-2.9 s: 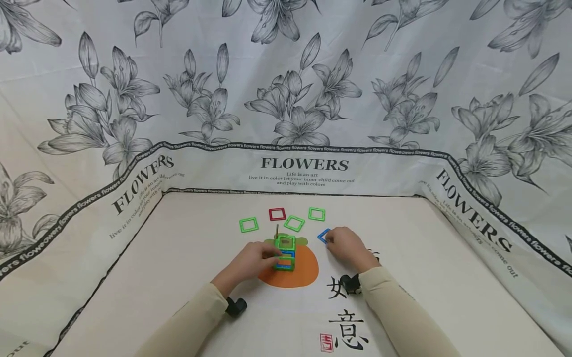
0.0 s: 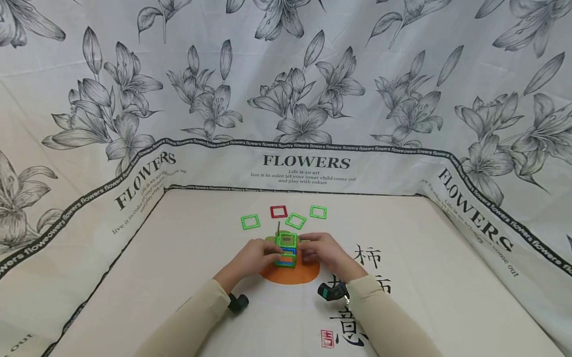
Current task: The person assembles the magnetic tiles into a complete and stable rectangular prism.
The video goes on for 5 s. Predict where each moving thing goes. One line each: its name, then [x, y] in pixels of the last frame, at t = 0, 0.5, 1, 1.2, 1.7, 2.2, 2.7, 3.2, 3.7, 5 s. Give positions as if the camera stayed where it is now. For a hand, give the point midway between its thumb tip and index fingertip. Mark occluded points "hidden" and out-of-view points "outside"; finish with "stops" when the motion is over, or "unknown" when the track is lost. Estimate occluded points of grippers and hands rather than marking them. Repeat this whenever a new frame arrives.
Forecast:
green square magnetic tile: [318, 212] [318, 212] [318, 212] [318, 212] [318, 212] [318, 212] [318, 212] [318, 212] [318, 213] [317, 227]
right hand: [307, 241] [305, 240] [303, 242] [303, 242] [305, 238] [313, 233] [324, 222] [325, 218] [327, 218] [327, 232]

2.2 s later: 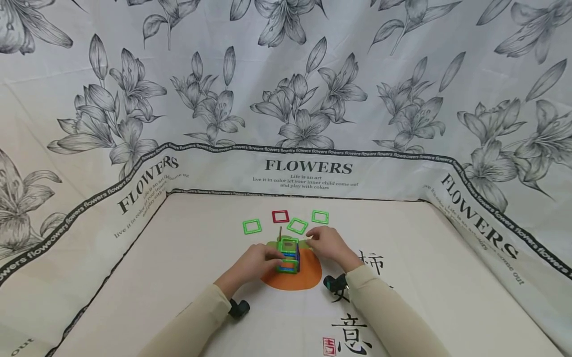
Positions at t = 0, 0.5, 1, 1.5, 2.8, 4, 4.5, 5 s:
green square magnetic tile: [320, 217] [320, 217] [320, 216] [320, 218] [319, 232] [308, 237] [304, 240] [301, 240]
right hand: [315, 238] [326, 227] [327, 222] [329, 223] [329, 237] [313, 234] [309, 235] [308, 234]

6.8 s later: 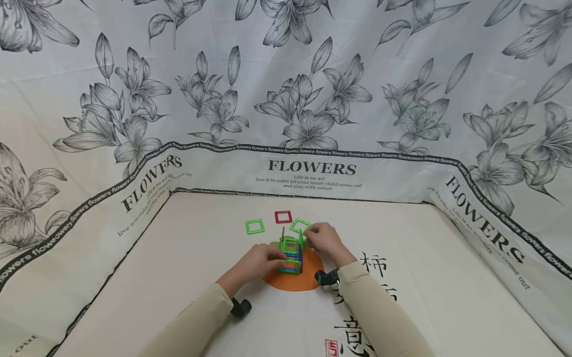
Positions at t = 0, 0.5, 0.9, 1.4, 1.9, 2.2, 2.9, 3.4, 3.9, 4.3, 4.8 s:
right hand: [314, 233] [316, 232] [318, 230] [315, 231] [315, 233] [315, 234] [315, 228] [306, 223] [299, 223] stops

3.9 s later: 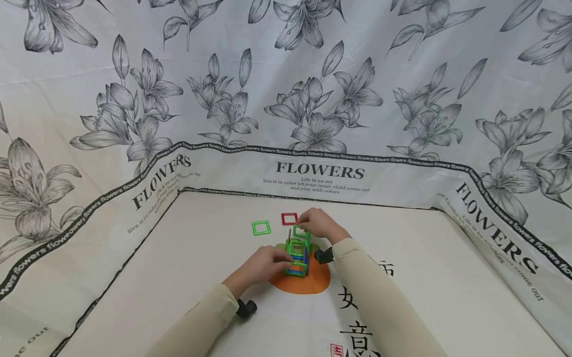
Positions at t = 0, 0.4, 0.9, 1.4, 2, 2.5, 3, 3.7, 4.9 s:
magnetic tile box assembly: [298, 257] [297, 257] [298, 257] [298, 256] [304, 253] [309, 249] [309, 245] stops
blue square magnetic tile: [307, 262] [307, 262] [307, 262] [307, 262] [307, 263] [304, 255] [299, 249] stops
green square magnetic tile: [307, 244] [307, 244] [307, 244] [307, 244] [317, 249] stops
green square magnetic tile: [302, 233] [299, 235] [300, 236] [300, 236] [315, 240] [327, 243] [330, 246] stops
left hand: [302, 264] [301, 263] [302, 264] [302, 263] [301, 256] [299, 242] [302, 233] [307, 234] [302, 229]
right hand: [306, 225] [304, 227] [304, 228] [304, 228] [319, 229] [330, 231] [334, 234] [333, 236] [338, 234]

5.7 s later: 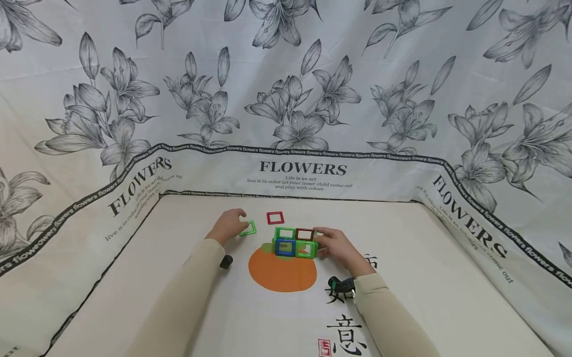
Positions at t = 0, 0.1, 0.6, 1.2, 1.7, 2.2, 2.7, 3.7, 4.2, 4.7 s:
green square magnetic tile: [248, 228] [248, 228] [248, 228] [248, 228] [252, 221] [261, 218] [272, 219] [297, 228] [303, 231] [306, 236]
left hand: [256, 219] [254, 220] [256, 226] [255, 230] [261, 224] [271, 220] [282, 220] [307, 229] [313, 231] [318, 235]

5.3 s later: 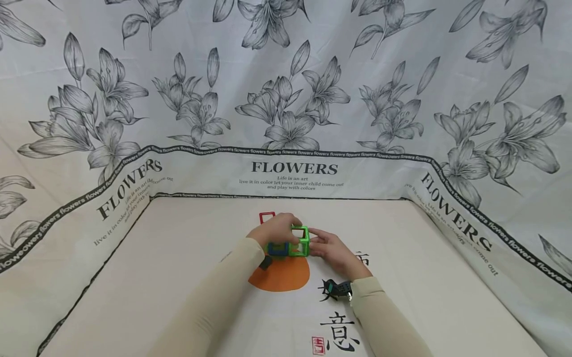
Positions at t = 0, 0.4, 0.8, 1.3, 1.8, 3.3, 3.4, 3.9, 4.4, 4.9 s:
left hand: [310, 233] [310, 233] [308, 229] [293, 213] [283, 213] [280, 222] [280, 222] [276, 225] [274, 220] [277, 219]

